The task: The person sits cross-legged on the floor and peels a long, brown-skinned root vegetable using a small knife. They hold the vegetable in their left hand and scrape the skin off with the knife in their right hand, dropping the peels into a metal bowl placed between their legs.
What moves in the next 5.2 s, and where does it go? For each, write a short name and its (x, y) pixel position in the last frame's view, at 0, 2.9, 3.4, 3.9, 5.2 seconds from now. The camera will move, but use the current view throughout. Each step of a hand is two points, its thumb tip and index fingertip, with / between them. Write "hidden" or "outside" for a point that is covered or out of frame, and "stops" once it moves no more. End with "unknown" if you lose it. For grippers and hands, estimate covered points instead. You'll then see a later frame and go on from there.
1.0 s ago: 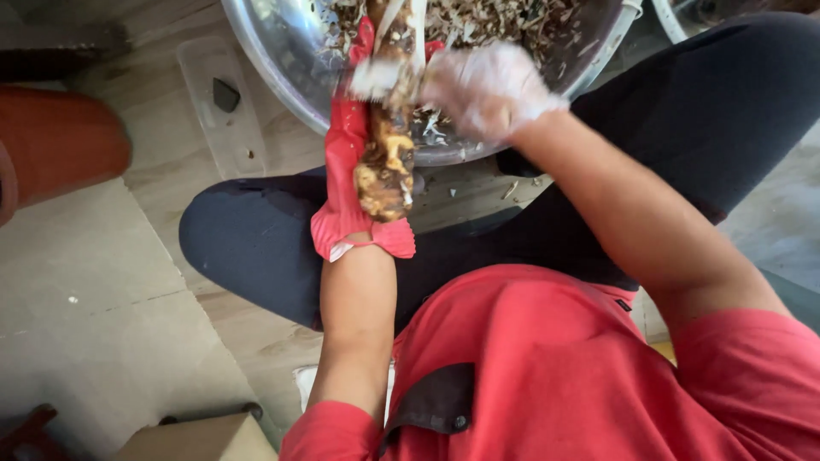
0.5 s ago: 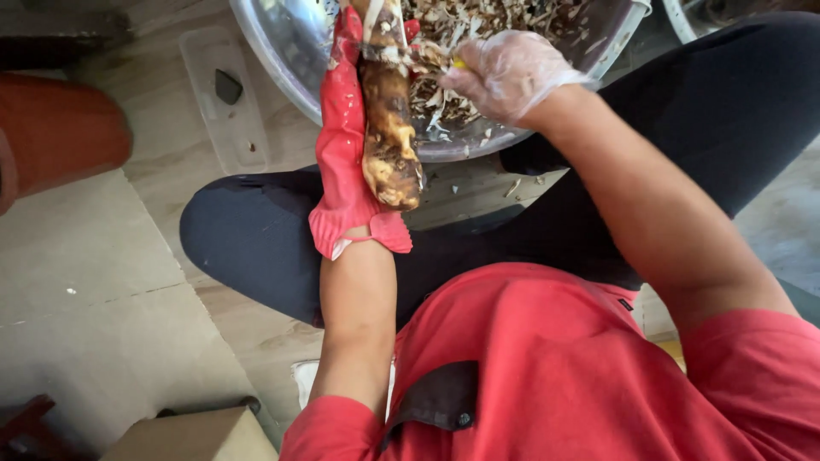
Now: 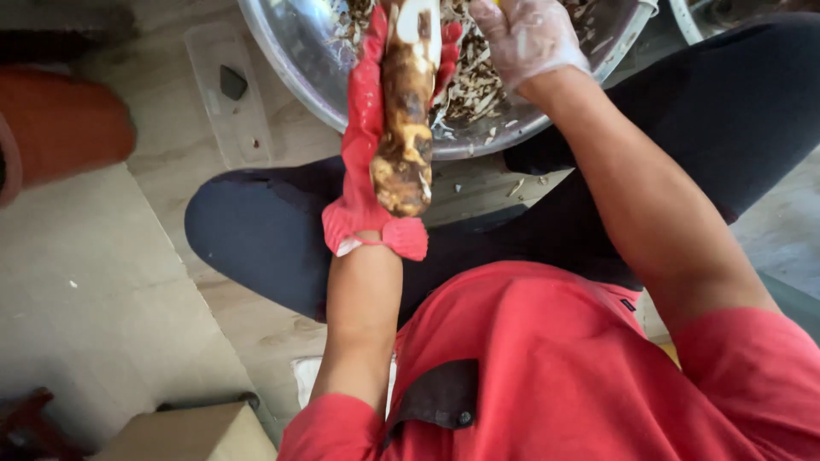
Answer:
left hand: (365, 18)/(428, 15) (429, 62)/(438, 31) (439, 63)/(425, 10) (433, 54)/(427, 20) (439, 74)/(429, 22)
right hand: (467, 3)/(488, 9) (528, 37)/(531, 15) outside (535, 35)/outside unknown

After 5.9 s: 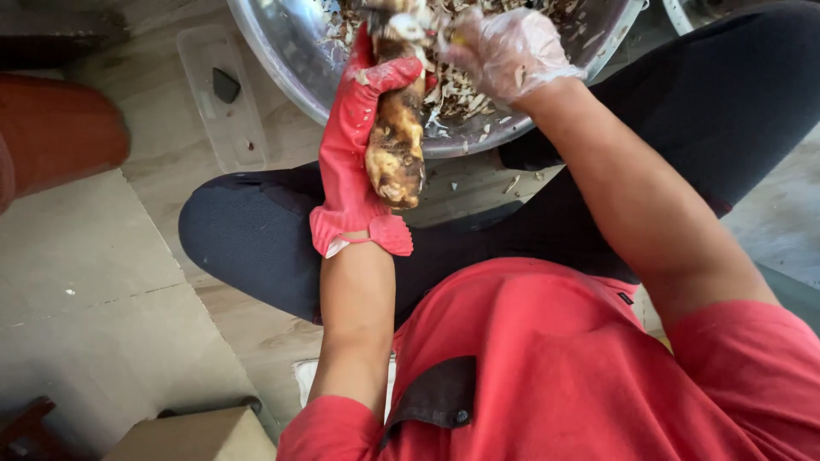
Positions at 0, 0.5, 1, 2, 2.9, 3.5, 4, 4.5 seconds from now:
long brown-skinned root vegetable: (400, 96) (395, 92) (414, 100) (417, 95) (414, 93) (420, 90) (409, 96) (412, 93)
small yellow-handled peeling knife: (436, 32) (433, 53) hidden hidden (439, 17) outside (452, 13) (437, 29)
left hand: (420, 67)/(400, 16) (420, 73)/outside (442, 83)/(397, 1) (442, 77)/(396, 5) (442, 79)/(418, 22) (444, 74)/(413, 0) (427, 69)/(412, 6) (437, 72)/(416, 29)
right hand: (465, 45)/(492, 39) (449, 70)/(480, 61) unknown

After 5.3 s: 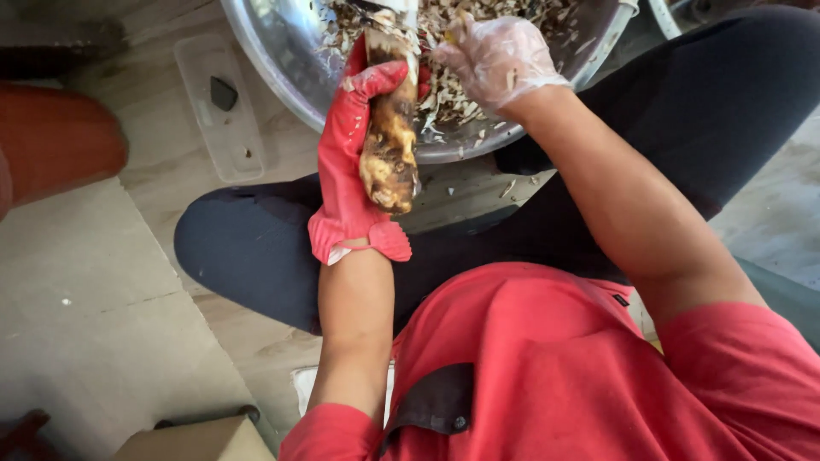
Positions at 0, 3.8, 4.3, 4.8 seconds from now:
long brown-skinned root vegetable: (392, 100) (403, 88) (381, 81) (397, 91)
small yellow-handled peeling knife: (429, 35) hidden (429, 66) (452, 38)
left hand: (406, 71)/(397, 25) (369, 35)/(410, 40) (345, 48)/(373, 13) (372, 24)/(412, 12)
right hand: (437, 42)/(474, 57) (463, 25)/(497, 47) (440, 84)/(464, 70) (479, 52)/(479, 47)

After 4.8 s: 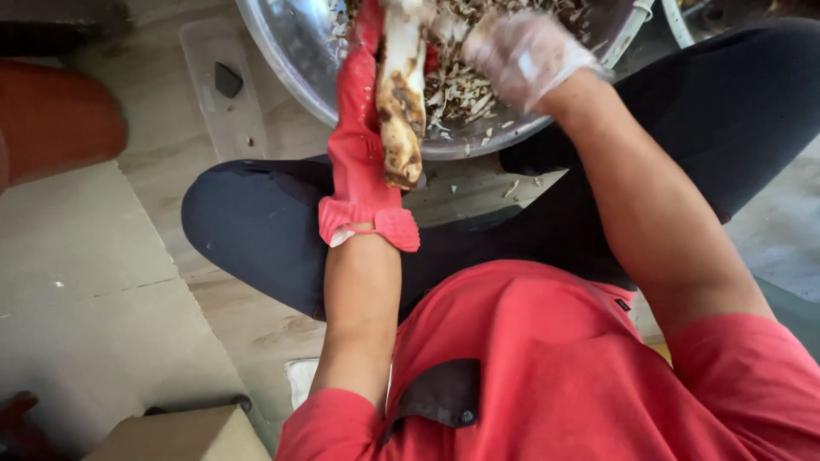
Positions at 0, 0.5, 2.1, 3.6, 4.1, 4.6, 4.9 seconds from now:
long brown-skinned root vegetable: (401, 79) (401, 79) (406, 81) (422, 77) (419, 77) (427, 82) (428, 72)
small yellow-handled peeling knife: (459, 28) hidden (460, 25) (467, 13) (440, 55) (467, 9) (464, 5)
left hand: (379, 9)/outside (373, 21)/(418, 8) (388, 16)/(415, 3) (395, 54)/(404, 9) (398, 108)/(383, 66) (381, 93)/(406, 30) (415, 28)/(433, 29)
right hand: (486, 44)/(486, 39) (482, 14)/outside (464, 38)/(486, 50) (491, 33)/(508, 22) (484, 55)/(476, 64) (485, 24)/(480, 32) (466, 15)/(490, 36)

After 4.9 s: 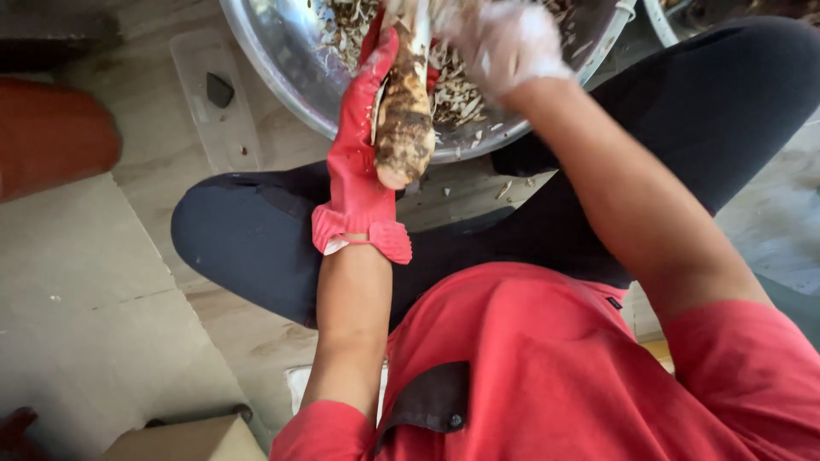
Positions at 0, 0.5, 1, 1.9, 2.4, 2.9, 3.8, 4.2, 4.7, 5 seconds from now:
long brown-skinned root vegetable: (406, 79) (406, 64) (410, 64) (385, 44) (385, 39) (387, 42) (391, 48) (397, 49) (397, 55) (385, 65)
small yellow-handled peeling knife: (442, 13) (422, 32) (439, 46) outside (404, 57) outside (422, 30) (419, 52) (436, 22) (436, 62)
left hand: (391, 36)/(411, 36) (400, 39)/(407, 55) (423, 86)/(426, 83) (399, 93)/(380, 25) (385, 91)/(359, 39) (384, 91)/(374, 26) (402, 102)/(377, 24) (412, 102)/(371, 39) (421, 92)/(378, 39) (414, 96)/(375, 69)
right hand: (444, 22)/(469, 43) (434, 47)/(433, 60) (462, 73)/(451, 50) outside/(468, 44) (424, 46)/(459, 50) outside/(462, 8) outside (432, 24)/(472, 56) (435, 26)/(461, 44) (429, 68)/(452, 59)

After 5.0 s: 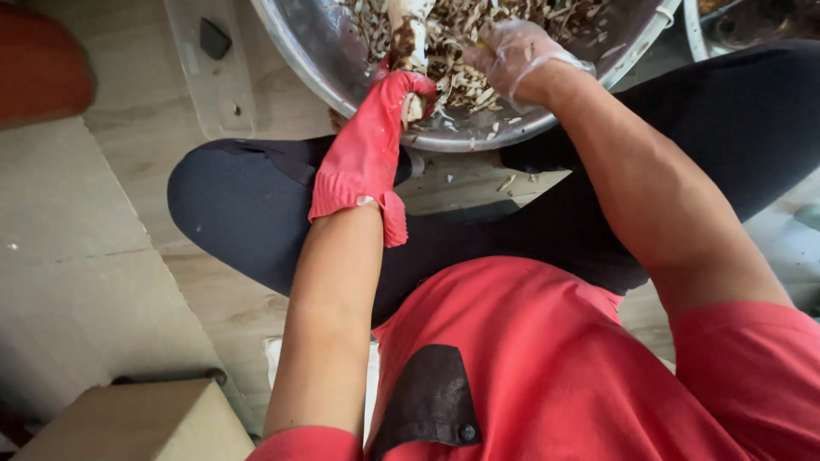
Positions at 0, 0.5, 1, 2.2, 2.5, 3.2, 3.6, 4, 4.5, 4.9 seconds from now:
long brown-skinned root vegetable: (409, 41) (407, 54) (424, 60) (432, 54) stops
small yellow-handled peeling knife: (468, 46) (444, 79) (446, 85) (496, 25) (448, 75) (484, 29) (446, 56) (440, 64) (443, 65) (457, 55)
left hand: (438, 80)/(395, 43) (424, 105)/(399, 67) (421, 100)/(414, 85) (432, 114)/(413, 53) (438, 103)/(422, 55) (445, 106)/(419, 58) (455, 95)/(410, 52) (454, 93)/(435, 67) (442, 104)/(416, 49) (442, 98)/(418, 45)
right hand: (461, 52)/(484, 45) (443, 92)/(458, 76) (444, 92)/(469, 93) (516, 39)/(500, 37) (454, 86)/(449, 83) (506, 58)/(497, 51) (456, 68)/(470, 68) (455, 81)/(454, 70) (447, 75)/(474, 74) (458, 65)/(478, 80)

